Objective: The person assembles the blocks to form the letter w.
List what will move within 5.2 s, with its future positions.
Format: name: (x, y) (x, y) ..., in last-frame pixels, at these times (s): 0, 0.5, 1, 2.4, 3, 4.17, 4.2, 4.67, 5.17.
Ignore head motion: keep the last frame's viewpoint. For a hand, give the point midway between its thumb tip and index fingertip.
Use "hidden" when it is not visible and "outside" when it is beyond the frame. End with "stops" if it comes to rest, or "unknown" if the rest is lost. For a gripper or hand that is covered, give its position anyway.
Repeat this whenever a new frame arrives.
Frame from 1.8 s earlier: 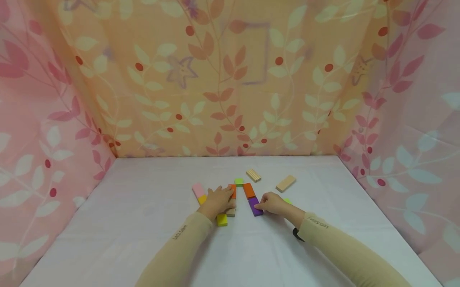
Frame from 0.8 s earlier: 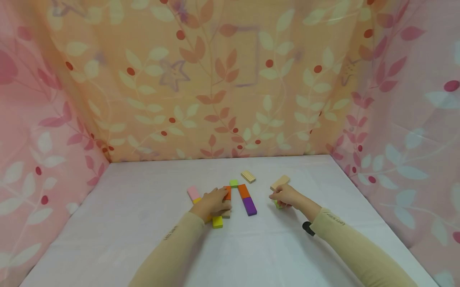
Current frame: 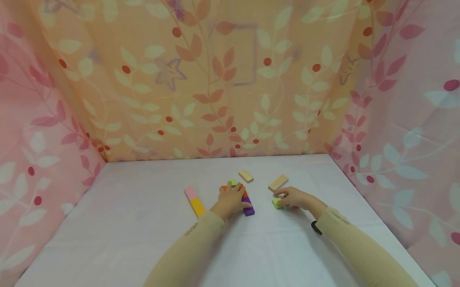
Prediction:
lime green square block: (277, 203) (278, 204) (269, 212) (260, 216) stops
right hand: (275, 202) (277, 205) (268, 214) (261, 217) (263, 213) (282, 183) (282, 183) (283, 185) (286, 183)

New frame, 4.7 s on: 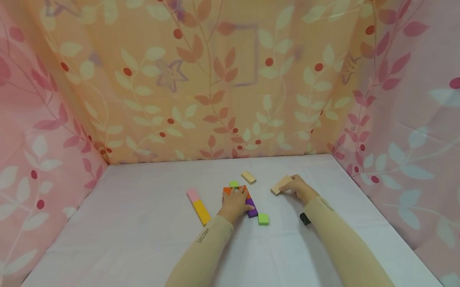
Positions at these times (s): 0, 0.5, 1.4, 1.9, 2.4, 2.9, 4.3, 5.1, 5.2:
long plain wooden block: (281, 185) (280, 187) (274, 200) (274, 202) stops
short striped wooden block: (249, 177) (249, 177) (249, 177) (249, 177) (249, 177) (249, 177) (248, 177) (259, 174) (263, 173)
right hand: (286, 186) (289, 184) (275, 194) (272, 198) (271, 198) (272, 196) (249, 178) (262, 177) (266, 176)

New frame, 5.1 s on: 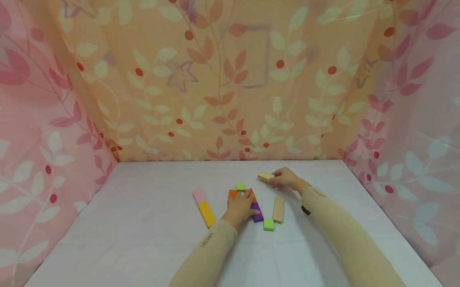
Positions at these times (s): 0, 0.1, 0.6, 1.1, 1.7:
short striped wooden block: (267, 177) (270, 176) (281, 183) (281, 190) hidden
right hand: (269, 180) (273, 180) (283, 177) (282, 186) unknown

